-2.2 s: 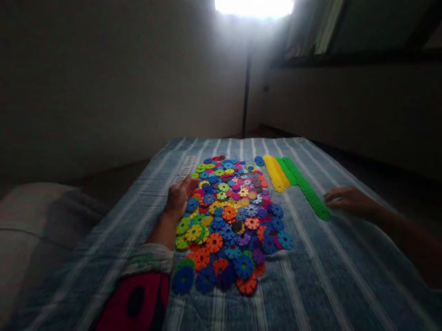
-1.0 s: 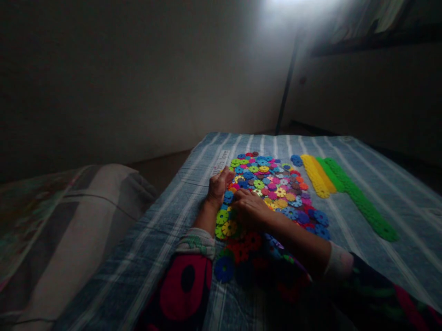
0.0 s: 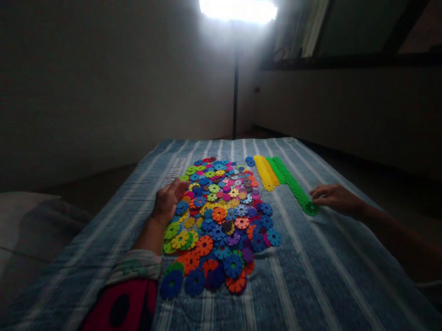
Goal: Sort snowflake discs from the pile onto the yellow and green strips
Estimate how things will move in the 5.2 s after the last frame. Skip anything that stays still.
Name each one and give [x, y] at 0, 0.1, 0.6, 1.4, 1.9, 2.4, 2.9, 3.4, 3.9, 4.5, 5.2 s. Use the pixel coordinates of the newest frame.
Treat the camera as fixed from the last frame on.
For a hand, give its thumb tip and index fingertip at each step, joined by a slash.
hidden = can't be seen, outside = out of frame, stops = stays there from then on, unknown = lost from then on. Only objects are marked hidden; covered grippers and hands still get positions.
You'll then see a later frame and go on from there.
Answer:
green snowflake disc: [311, 207] [314, 209] [313, 216] [313, 216] [313, 216] hidden hidden hidden hidden hidden hidden
green snowflake disc: hidden hidden hidden hidden hidden [248, 200] [313, 211] [313, 218] stops
right hand: [312, 202]/[313, 205] [315, 205]/[316, 209] [313, 203]/[312, 206] [212, 235]/[213, 241] [190, 240]/[191, 239] [258, 199]/[256, 205] [316, 207]/[316, 212] [315, 207]/[310, 206] [262, 227]/[258, 230] [227, 208]/[223, 204] [206, 232]/[210, 232]

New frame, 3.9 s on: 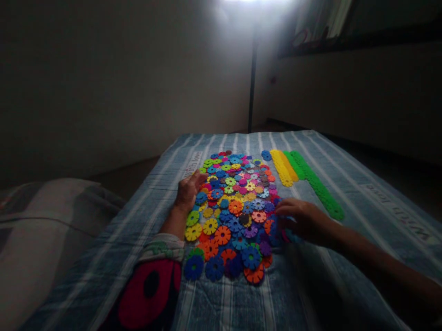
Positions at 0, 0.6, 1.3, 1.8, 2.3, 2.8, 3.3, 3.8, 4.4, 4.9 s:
green snowflake disc: hidden hidden hidden [246, 200] [338, 210] [339, 213] [339, 215] stops
right hand: [279, 220]/[275, 223] [243, 200]/[239, 196] [223, 221]/[227, 221] [248, 196]/[248, 198] [337, 204]/[339, 209] [337, 206]/[336, 210] [312, 211]/[310, 213] [228, 216]/[228, 222] [217, 212]/[216, 216] [282, 177]/[283, 179]

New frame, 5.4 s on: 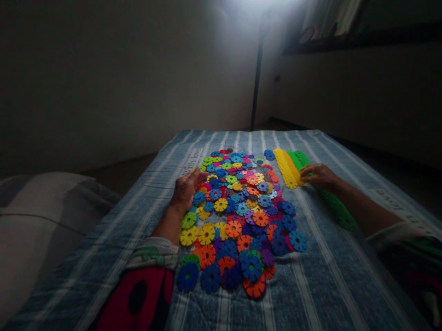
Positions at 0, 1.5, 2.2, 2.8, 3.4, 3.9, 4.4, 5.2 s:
yellow snowflake disc: hidden [229, 202] [291, 185] [291, 188] [291, 188] [291, 188] hidden hidden
yellow snowflake disc: [207, 234] [207, 234] [207, 234] [207, 234] [208, 234] [209, 235] [292, 184] [293, 186]
right hand: [301, 179]/[299, 181] [234, 197]/[232, 202] [294, 180]/[293, 182] [251, 194]/[249, 197] [205, 234]/[212, 235] [213, 225]/[214, 229] [291, 178]/[290, 181] [258, 197]/[256, 200]

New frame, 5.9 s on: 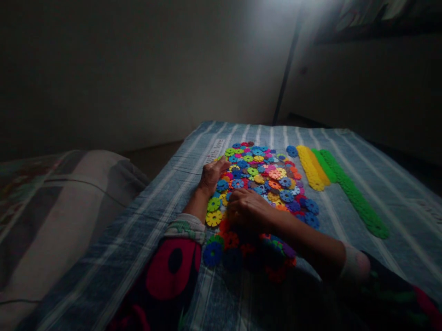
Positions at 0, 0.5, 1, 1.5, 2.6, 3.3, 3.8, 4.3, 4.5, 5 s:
yellow snowflake disc: hidden [309, 173] [329, 180] [326, 179] [326, 183] hidden hidden hidden hidden hidden
left hand: [227, 155]/[229, 164] [227, 154]/[228, 162] [227, 154]/[228, 162] [228, 154]/[228, 162] [227, 156]/[228, 165] [228, 156]/[229, 164] [231, 160]/[231, 164] [234, 163]/[232, 166] [237, 165]/[233, 167] [237, 166]/[234, 169]
right hand: [232, 217]/[234, 220] [304, 176]/[303, 180] [328, 178]/[326, 180] [324, 177]/[320, 179] [246, 225]/[242, 226] [324, 175]/[321, 177] [327, 179]/[323, 182] [324, 179]/[320, 182] [321, 177]/[317, 180] [282, 251]/[271, 244]

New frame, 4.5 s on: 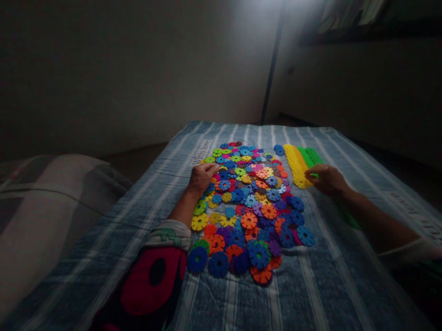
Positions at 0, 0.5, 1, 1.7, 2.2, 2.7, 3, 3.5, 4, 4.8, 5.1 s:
green snowflake disc: [263, 246] hidden hidden [310, 225] [360, 220] [364, 222] stops
yellow snowflake disc: hidden hidden hidden hidden hidden hidden hidden [259, 196] [277, 190] [302, 182] [303, 185]
right hand: [307, 176]/[303, 178] [268, 252]/[258, 246] [256, 262]/[257, 251] [305, 221]/[314, 224] [360, 214]/[364, 219] [338, 208]/[338, 210] [296, 207]/[298, 210] [264, 197]/[264, 202] [261, 194]/[259, 201] [300, 178]/[301, 181] [301, 177]/[300, 177]

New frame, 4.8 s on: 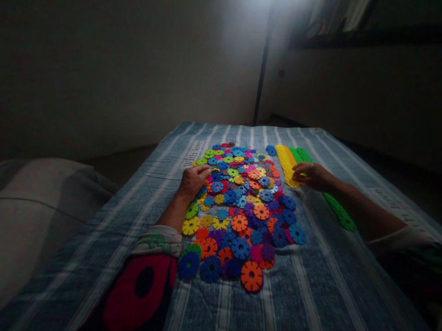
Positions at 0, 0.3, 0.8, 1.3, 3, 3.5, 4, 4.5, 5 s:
right hand: [292, 178]/[293, 182] [293, 178]/[292, 178] [284, 178]/[284, 169] [285, 178]/[285, 168] [317, 239]/[316, 245] [317, 238]/[313, 244] [316, 241]/[314, 248] [316, 244]/[313, 253] [272, 206]/[272, 202]

